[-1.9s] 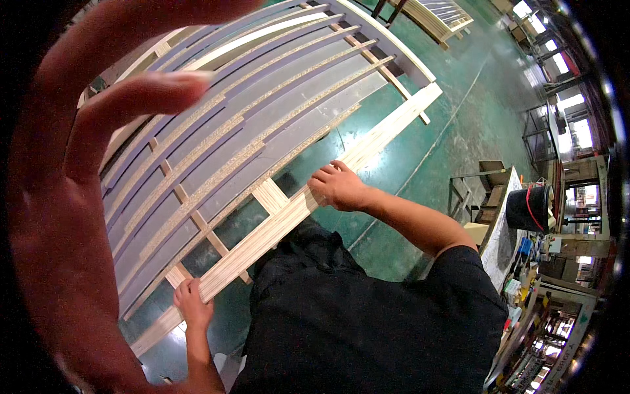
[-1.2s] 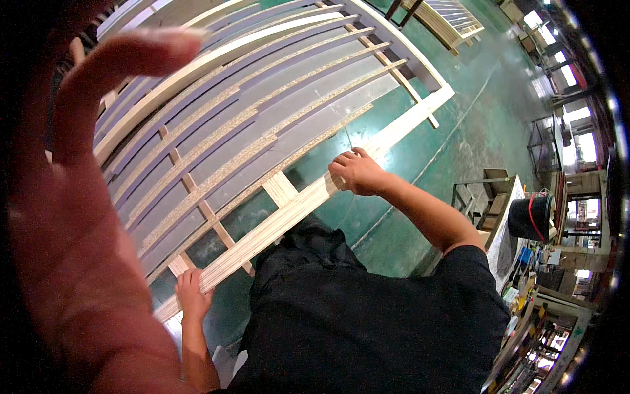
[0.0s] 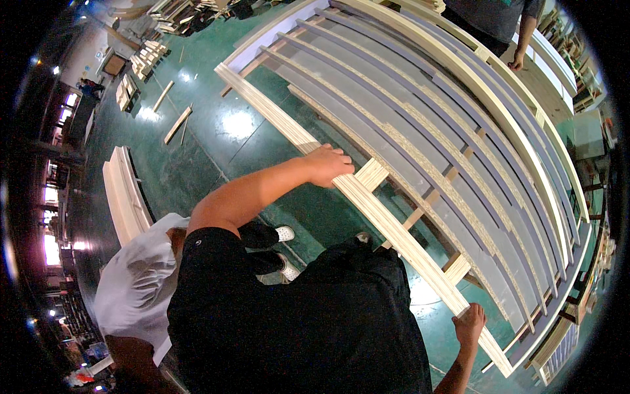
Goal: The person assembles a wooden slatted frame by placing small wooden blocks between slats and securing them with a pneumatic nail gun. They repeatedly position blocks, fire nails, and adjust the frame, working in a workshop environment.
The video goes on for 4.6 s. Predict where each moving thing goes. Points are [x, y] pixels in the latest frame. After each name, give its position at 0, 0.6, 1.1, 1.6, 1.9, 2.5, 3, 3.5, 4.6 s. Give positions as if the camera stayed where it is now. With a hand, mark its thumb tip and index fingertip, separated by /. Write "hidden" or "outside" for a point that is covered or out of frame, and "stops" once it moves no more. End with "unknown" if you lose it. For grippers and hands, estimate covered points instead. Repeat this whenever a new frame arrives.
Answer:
left hand: [334, 186]/[344, 174] [325, 184]/[339, 171] [323, 178]/[336, 168] [327, 178]/[340, 166] [332, 180]/[349, 168] [332, 182]/[348, 170] [329, 181]/[347, 167] [295, 194]/[306, 182] [340, 201]/[356, 189]
right hand: [454, 322]/[469, 307] [452, 314]/[468, 301] [455, 312]/[466, 301] [455, 309]/[467, 300] [452, 319]/[468, 305] [456, 318]/[470, 304] [452, 318]/[468, 304] [460, 297]/[464, 288] [343, 323]/[352, 322]

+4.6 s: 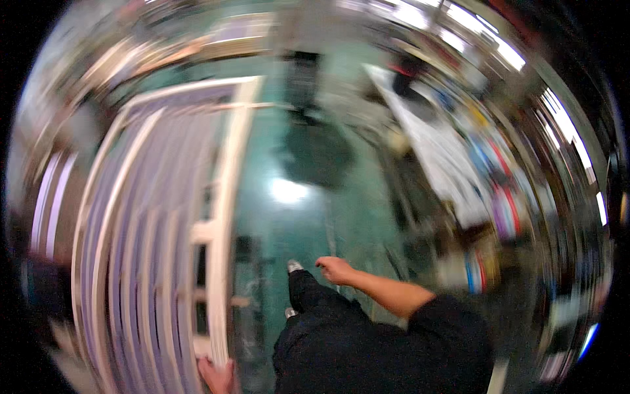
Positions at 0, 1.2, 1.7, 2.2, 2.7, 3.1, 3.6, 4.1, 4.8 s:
yellow and black pneumatic nail gun: hidden [438, 200] [383, 228] [328, 333] [351, 324] [346, 352] [379, 311] outside outside
left hand: [223, 361]/[207, 355] outside [355, 366]/[352, 367] [332, 389]/[333, 389] outside outside [363, 389]/[363, 388] outside outside
right hand: [323, 271]/[317, 264] [439, 198]/[441, 195] [383, 239]/[381, 233] [343, 337]/[331, 329] [362, 327]/[361, 320] [361, 346]/[356, 343] [387, 313]/[383, 308] outside outside

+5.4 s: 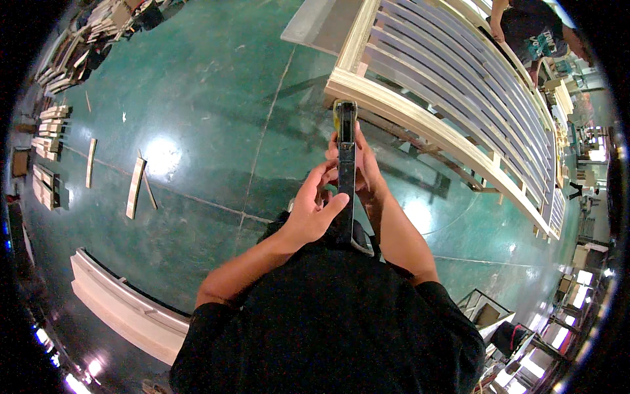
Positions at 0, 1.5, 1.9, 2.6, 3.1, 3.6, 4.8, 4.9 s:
yellow and black pneumatic nail gun: [346, 158] [357, 15] [359, 143] [225, 189] [217, 155] [221, 154] [292, 80] [299, 72]
left hand: [346, 197]/[336, 161] [226, 14]/outside [329, 68]/[349, 59] [335, 81]/[352, 83] [336, 80]/[354, 83] [339, 79]/[359, 82] [353, 64]/[363, 96] [360, 61]/[368, 100]
right hand: [355, 125]/[331, 140] [368, 31]/[357, 38] [340, 135]/[360, 133] [226, 181]/[226, 184] [215, 148]/[220, 156] [218, 146]/[222, 154] [296, 60]/[294, 91] [302, 53]/[302, 86]

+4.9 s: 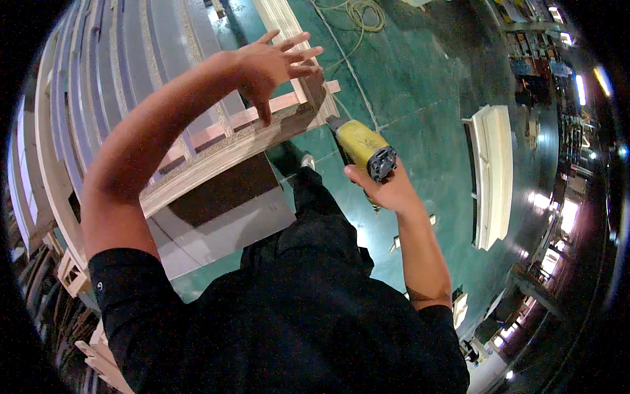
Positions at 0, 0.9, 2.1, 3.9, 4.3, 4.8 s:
yellow and black pneumatic nail gun: [363, 153] [342, 140] [344, 199] [242, 263] [247, 271] [227, 272]
left hand: [262, 120]/[318, 71] [279, 116]/[330, 90] [283, 109]/[316, 76] [96, 248]/[83, 234] [95, 247]/[83, 236] [86, 263]/[79, 241]
right hand: [346, 170]/[365, 140] [319, 157]/[337, 144] [333, 213]/[346, 194] [237, 271]/[244, 261] [243, 278]/[248, 271] [223, 281]/[228, 273]

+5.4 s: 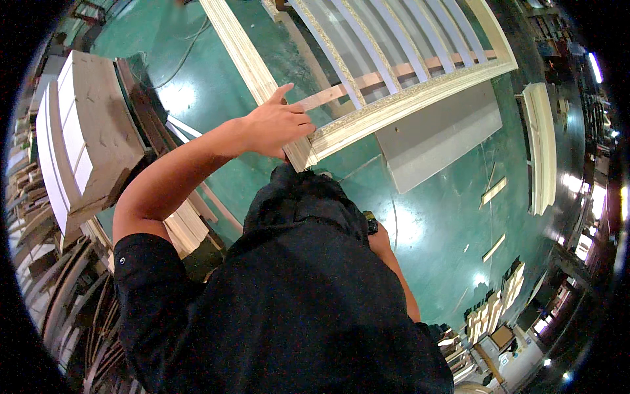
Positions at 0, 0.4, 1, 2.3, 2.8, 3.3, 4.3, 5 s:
yellow and black pneumatic nail gun: [370, 224] [369, 226] [364, 219] [326, 200] [331, 197] [338, 200] [335, 193] [326, 177]
left hand: [283, 154]/[310, 130] [281, 149]/[302, 131] [279, 149]/[300, 134] [292, 139]/[298, 137] [296, 139]/[299, 137] [296, 141]/[302, 139] [289, 144]/[303, 137] [286, 150]/[336, 141]
right hand: [365, 230]/[368, 222] [363, 235]/[368, 225] [359, 227]/[365, 219] [327, 218]/[332, 186] [330, 214]/[337, 187] [335, 218]/[343, 193] [319, 208]/[339, 191] [316, 193]/[326, 173]

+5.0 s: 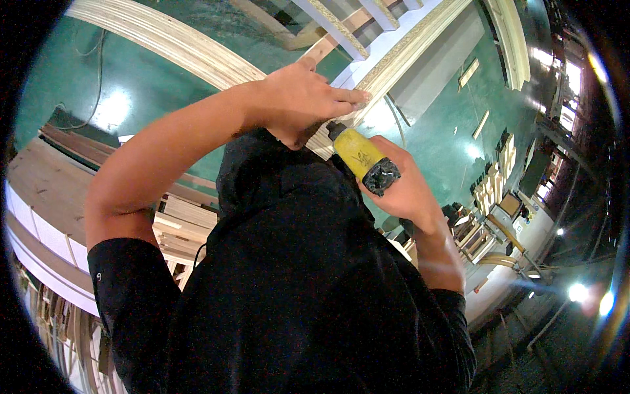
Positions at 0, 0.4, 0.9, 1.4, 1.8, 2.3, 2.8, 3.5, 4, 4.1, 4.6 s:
yellow and black pneumatic nail gun: [362, 160] [362, 158] [358, 162] [370, 173] [380, 167] [418, 141] [453, 156] [480, 74] [501, 9] [499, 2] outside
left hand: [294, 135]/[347, 107] [297, 134]/[351, 105] [301, 131]/[352, 101] [290, 128]/[351, 104] [307, 113]/[337, 82] [347, 61]/[342, 13] outside outside unknown
right hand: [360, 180]/[360, 155] [359, 177]/[361, 154] [359, 180]/[364, 163] [368, 187]/[368, 164] [385, 175]/[383, 162] [417, 150]/[420, 139] [449, 153]/[449, 153] [478, 78]/[481, 74] [502, 12]/[501, 8] [499, 3]/outside outside

